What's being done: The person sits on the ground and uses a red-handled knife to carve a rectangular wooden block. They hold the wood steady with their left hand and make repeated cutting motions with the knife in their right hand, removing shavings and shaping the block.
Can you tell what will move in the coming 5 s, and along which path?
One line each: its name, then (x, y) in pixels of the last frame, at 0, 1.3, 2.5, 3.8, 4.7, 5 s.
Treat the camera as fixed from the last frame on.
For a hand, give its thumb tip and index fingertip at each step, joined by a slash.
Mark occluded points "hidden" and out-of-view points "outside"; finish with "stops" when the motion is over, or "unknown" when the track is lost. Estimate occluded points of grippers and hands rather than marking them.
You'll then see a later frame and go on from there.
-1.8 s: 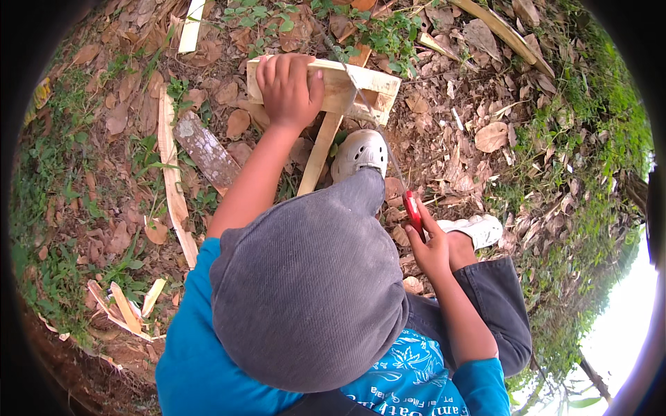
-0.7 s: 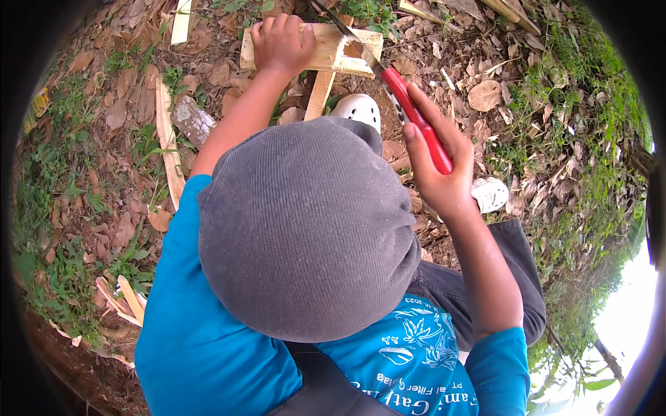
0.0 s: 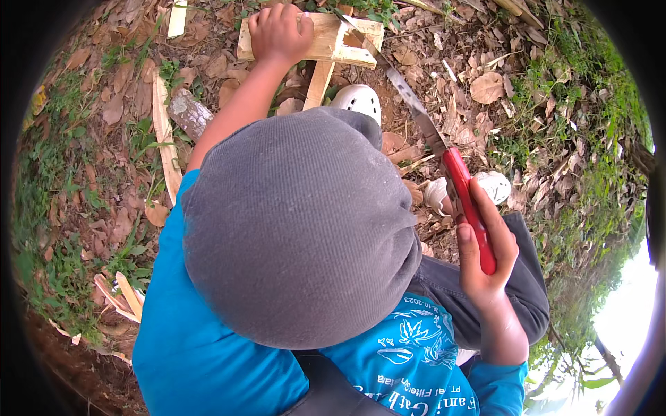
red-handled hand saw: (429, 127) (399, 58) (393, 79) (422, 107) (404, 68) (423, 85)
notched rectangular wooden block: (312, 40) (310, 32) (308, 25) stops
left hand: (309, 14)/(298, 13) (302, 8)/(292, 11) (298, 4)/(286, 6) stops
right hand: (459, 218)/(468, 173) (425, 111)/(429, 73) (410, 139)/(414, 108) (446, 185)/(453, 148) (433, 141)/(436, 101) (451, 149)/(448, 108)

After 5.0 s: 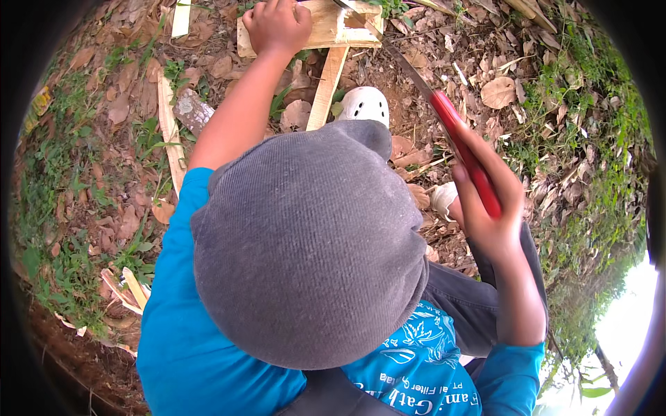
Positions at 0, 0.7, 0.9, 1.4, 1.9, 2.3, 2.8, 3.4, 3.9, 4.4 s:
red-handled hand saw: (429, 94) (401, 67) (399, 78) (430, 126) (401, 77) (403, 87) (399, 94) (394, 99) (376, 105) (461, 114)
left hand: (295, 6)/(288, 10) (299, 8)/(291, 10) (300, 8)/(292, 10) (298, 9)/(291, 10) (299, 8)/(292, 9) (301, 10)/(291, 4) (308, 11)/(296, 3) (305, 8)/(293, 1) (303, 7)/(290, 1) (309, 8)/outside
right hand: (456, 162)/(454, 119) (427, 135)/(429, 95) (419, 148)/(424, 109) (450, 209)/(464, 170) (413, 135)/(422, 99) (418, 151)/(430, 112) (410, 162)/(425, 127) (412, 175)/(422, 135) (389, 180)/(383, 148) (498, 190)/(496, 154)

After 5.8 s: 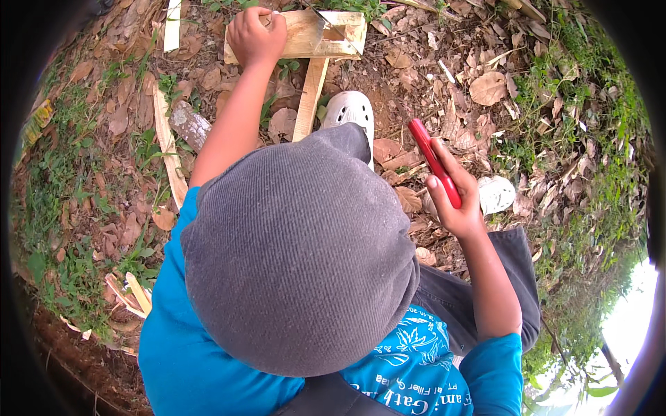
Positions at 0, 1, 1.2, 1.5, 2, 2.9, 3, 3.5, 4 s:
red-handled hand saw: (401, 108) (412, 124) (383, 71) (381, 90) (378, 61) (359, 41) (358, 44) (362, 66) (400, 114)
left hand: (275, 13)/(266, 12) (256, 14)/(222, 21) (251, 14)/(224, 21) (251, 14)/(223, 21) (257, 11)/(236, 15) (257, 10)/(237, 12) (255, 11)/(237, 14) (257, 10)/(242, 11) (258, 10)/(249, 14)
right hand: (428, 178)/(433, 141) (445, 196)/(444, 156) (409, 130)/(406, 91) (405, 152)/(407, 113) (408, 118)/(407, 78) (379, 86)/(380, 47) (381, 93)/(381, 53) (378, 125)/(382, 85) (428, 186)/(436, 146)

